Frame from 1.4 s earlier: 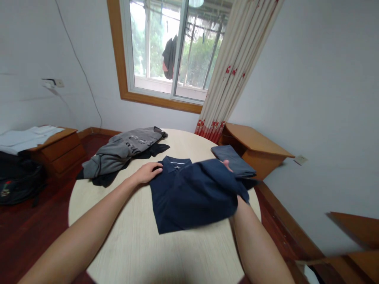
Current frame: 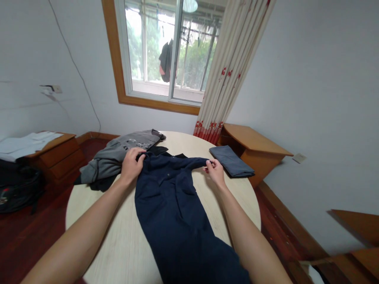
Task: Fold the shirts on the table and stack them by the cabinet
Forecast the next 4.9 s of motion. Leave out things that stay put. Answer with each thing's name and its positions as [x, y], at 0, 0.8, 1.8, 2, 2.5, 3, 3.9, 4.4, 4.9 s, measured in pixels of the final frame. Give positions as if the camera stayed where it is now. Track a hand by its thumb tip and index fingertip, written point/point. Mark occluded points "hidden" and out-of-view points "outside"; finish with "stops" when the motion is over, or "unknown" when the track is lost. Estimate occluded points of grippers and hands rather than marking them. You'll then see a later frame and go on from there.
navy polo shirt: [176, 211] [178, 219] [182, 213] [183, 211] [179, 201] [176, 198] [187, 177] [160, 145] [145, 143]
left hand: [144, 154]/[147, 153] [164, 182]/[164, 181] [164, 182]/[165, 174] [159, 169]/[159, 169] [140, 151]/[140, 149] [161, 181]/[161, 176] [167, 165]/[170, 154] [155, 136]/[149, 130] unknown
right hand: [207, 159]/[207, 162] [180, 180]/[179, 177] [191, 177]/[190, 171] [203, 166]/[202, 165] [211, 163]/[217, 156] [191, 187]/[190, 167] [198, 159]/[195, 161] [210, 156]/[206, 155] [221, 160]/[220, 157]

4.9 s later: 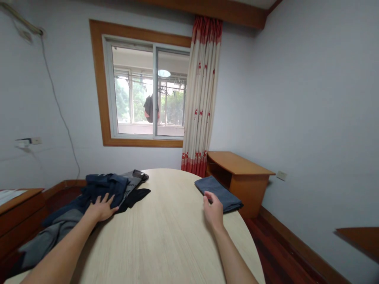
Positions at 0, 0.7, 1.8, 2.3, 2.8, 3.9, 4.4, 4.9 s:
navy polo shirt: [113, 196] [95, 195] stops
gray-blue shirt: [220, 193] [211, 189] [151, 229] [155, 215] [125, 234] [152, 232] [123, 191] [109, 188]
right hand: [204, 196]/[204, 192] [214, 196]/[212, 194] [151, 241]/[152, 220] [185, 207]/[182, 205] [166, 225]/[163, 216] [182, 228]/[185, 210] [159, 186]/[156, 178] [172, 188]/[173, 179]

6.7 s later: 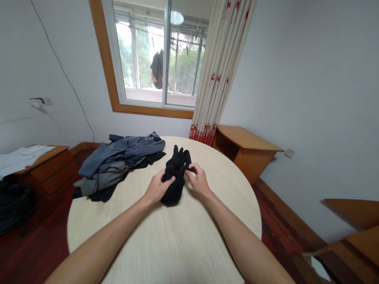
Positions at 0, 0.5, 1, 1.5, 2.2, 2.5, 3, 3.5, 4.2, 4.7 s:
black polo shirt with striped sleeves: [176, 175] [176, 173] [174, 175] [186, 196] [177, 152] [176, 172] [172, 162] [168, 173] [173, 176] [172, 179]
left hand: [173, 176]/[173, 172] [146, 161]/[145, 159] [163, 179]/[159, 169] [174, 190]/[172, 176] [132, 156]/[130, 155] [124, 156]/[125, 154] [111, 151]/[116, 152] [98, 153]/[111, 149] [159, 185]/[158, 171] [147, 169]/[161, 162]
right hand: [186, 169]/[189, 170] [211, 158]/[206, 167] [189, 180]/[188, 168] [198, 172]/[201, 162] [222, 163]/[226, 157] [228, 161]/[231, 157] [229, 160]/[228, 159] unknown

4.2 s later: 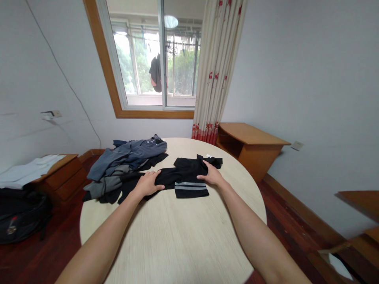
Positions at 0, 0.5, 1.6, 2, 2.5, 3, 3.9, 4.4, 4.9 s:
black polo shirt with striped sleeves: [175, 176] [173, 179] [123, 156] [123, 156] [123, 156] [123, 156] [127, 153] [148, 175] [174, 191]
left hand: [163, 186]/[162, 172] [149, 170]/[162, 163] [175, 174]/[173, 178] [169, 174]/[168, 182] [174, 177]/[174, 184] [176, 179]/[175, 184] [119, 160]/[115, 162] [194, 188]/[196, 190] [169, 185]/[167, 176]
right hand: [198, 177]/[202, 161] [195, 172]/[191, 165] [194, 177]/[194, 178] [187, 179]/[189, 180] [189, 179]/[190, 181] [189, 179]/[189, 181] [189, 179]/[189, 181] [189, 174]/[187, 174] [191, 180]/[187, 174]

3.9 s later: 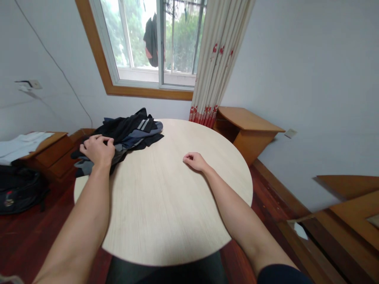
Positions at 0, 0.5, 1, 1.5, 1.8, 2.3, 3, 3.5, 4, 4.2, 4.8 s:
black polo shirt with striped sleeves: [118, 130] [142, 152] [168, 169] [178, 165] [177, 165] [178, 165] [176, 163] [173, 156] [172, 155] [172, 154] [170, 149]
left hand: [111, 137]/[106, 138] [188, 166]/[190, 168] [164, 164]/[162, 156] [154, 182]/[154, 158] [167, 169]/[165, 156] [175, 173]/[174, 167] [167, 175]/[167, 159] [153, 157]/[153, 152] [143, 171]/[149, 163] [145, 158]/[145, 158] [139, 141]/[137, 144]
right hand: [184, 159]/[184, 161] [184, 153]/[182, 155] [186, 160]/[182, 155] [213, 147]/[214, 144] [196, 153]/[199, 145] [194, 155]/[194, 149] [197, 155]/[196, 147] [208, 146]/[208, 141] [191, 162]/[190, 154] [196, 157]/[192, 155] [216, 141]/[216, 141]

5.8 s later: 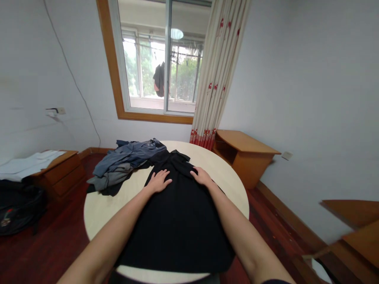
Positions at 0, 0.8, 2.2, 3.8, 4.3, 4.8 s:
black polo shirt with striped sleeves: [178, 217] [183, 222] [186, 206] [185, 211] [184, 208] [183, 205]
left hand: [172, 180]/[170, 173] [173, 203]/[165, 196] [160, 172]/[155, 167] [157, 170]/[157, 167] [155, 173]/[149, 169] [178, 166]/[175, 163]
right hand: [192, 173]/[192, 169] [208, 178]/[214, 179] [223, 163]/[227, 162] [221, 168]/[220, 167] unknown

